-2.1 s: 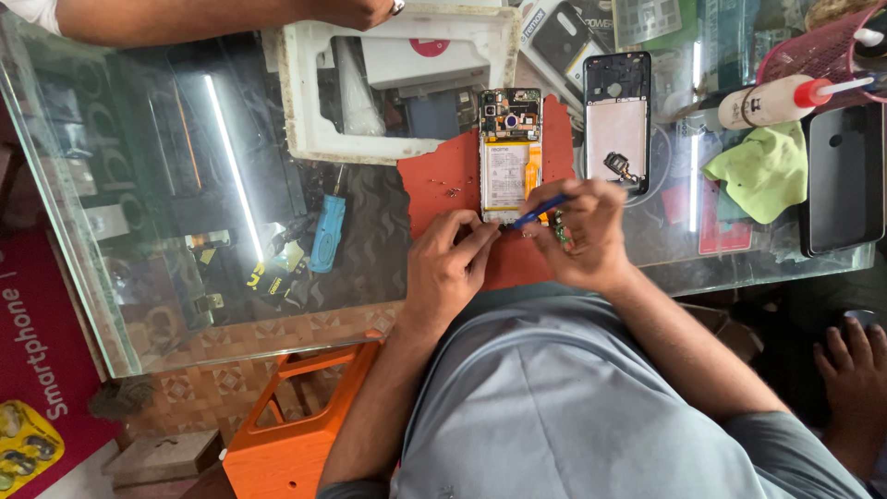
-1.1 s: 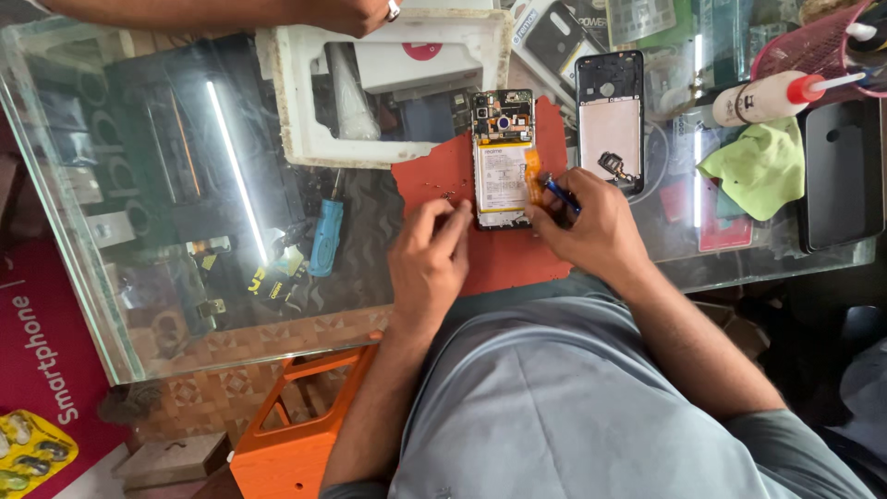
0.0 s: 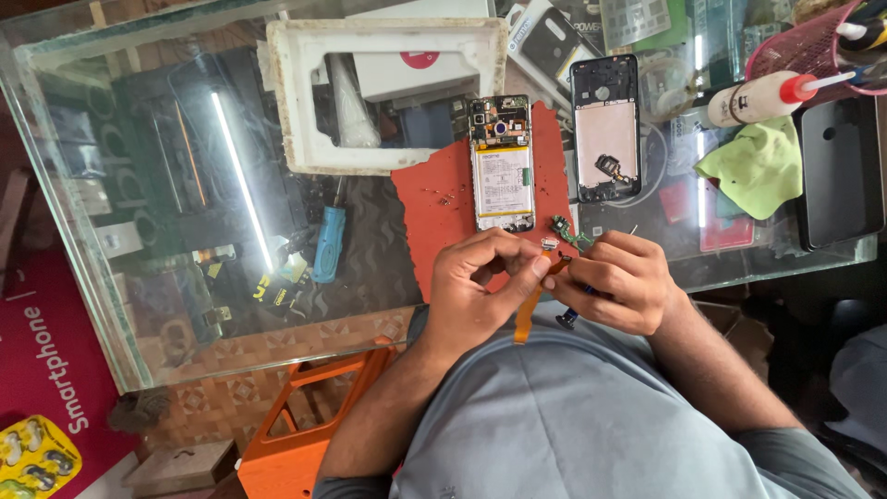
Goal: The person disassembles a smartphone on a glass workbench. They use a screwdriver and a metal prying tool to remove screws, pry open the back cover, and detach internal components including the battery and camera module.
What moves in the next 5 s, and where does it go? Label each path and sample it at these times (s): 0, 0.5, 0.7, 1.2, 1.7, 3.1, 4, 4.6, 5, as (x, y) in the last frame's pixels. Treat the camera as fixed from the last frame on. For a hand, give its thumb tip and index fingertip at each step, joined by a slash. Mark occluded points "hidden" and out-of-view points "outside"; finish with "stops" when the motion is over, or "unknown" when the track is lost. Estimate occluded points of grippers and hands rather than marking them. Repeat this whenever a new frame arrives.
thin dark blue precision screwdriver: (588, 290) (629, 248) (621, 242) hidden hidden (562, 267) (574, 242) (568, 234) (550, 216)
orange flex cable: (534, 288) (550, 280) hidden hidden hidden hidden hidden hidden hidden
small green circuit board: (568, 233) (568, 233) (568, 233) (568, 233) (568, 233) (523, 235) (509, 226) stops
left hand: (542, 266)/(538, 261) (548, 267)/(543, 261) (554, 260)/(550, 248) (517, 239)/(508, 225) (495, 229)/(491, 217) (517, 263)/(503, 234) (487, 242)/(477, 219) (485, 236)/(477, 216) (485, 235)/(478, 215)
right hand: (547, 279)/(556, 283) (591, 252)/(587, 228) (600, 235)/(597, 233) (881, 168)/(867, 178) (873, 174)/(856, 180) (537, 270)/(521, 234) (544, 238)/(553, 230) (543, 230)/(540, 212) (550, 220)/(544, 203)

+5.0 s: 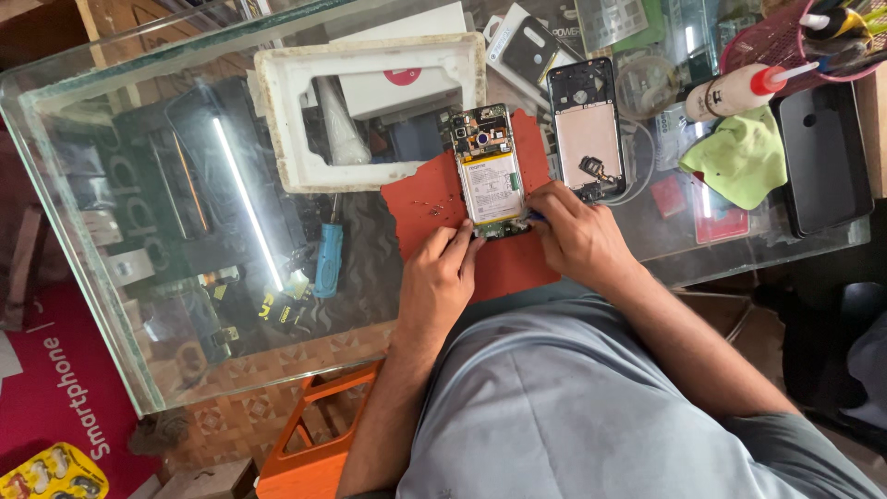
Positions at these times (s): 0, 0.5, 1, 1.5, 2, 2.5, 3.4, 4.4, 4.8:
opened smartphone with exposed battery: (489, 171) (489, 171) (489, 171) (489, 171) (489, 171) (489, 171) (474, 169) (857, 249) hidden
thin dark blue precision screwdriver: (541, 219) (553, 213) (549, 213) (641, 170) (633, 174) (687, 146) stops
left hand: (480, 242)/(471, 223) (487, 241)/(478, 219) (491, 241)/(483, 218) (493, 262)/(484, 245) (459, 241)/(450, 229) (460, 222)/(460, 205) (457, 242)/(459, 224) (456, 242)/(463, 229) (456, 241)/(464, 231)
right hand: (543, 223)/(536, 206) (536, 211)/(541, 200) (537, 216)/(538, 203) (638, 183)/(641, 162) (635, 192)/(636, 170) (506, 235)/(533, 185) (481, 219)/(524, 172) (871, 252)/(878, 215) outside

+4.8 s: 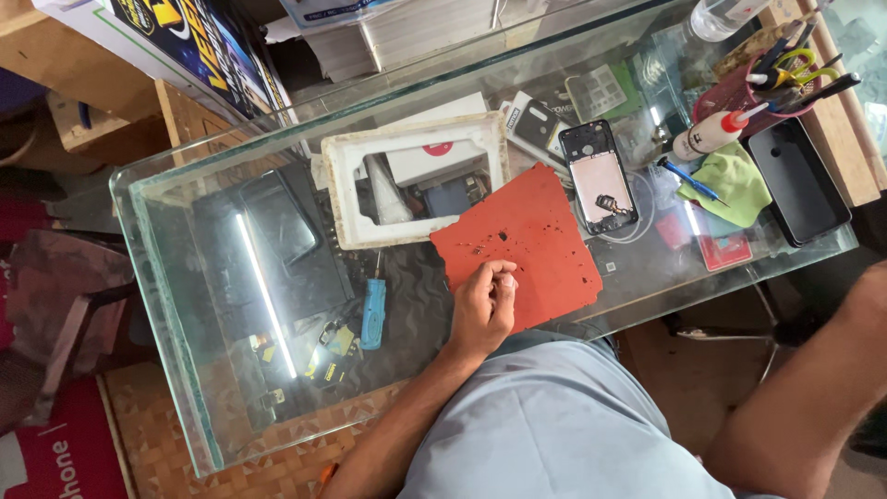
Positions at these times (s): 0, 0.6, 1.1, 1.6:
left hand: (511, 274)/(515, 266) (401, 274)/(428, 274) (442, 281)/(433, 273) (438, 279)/(437, 274)
right hand: outside (597, 260)/(596, 251) (576, 263)/(580, 260) (492, 244)/(497, 239)

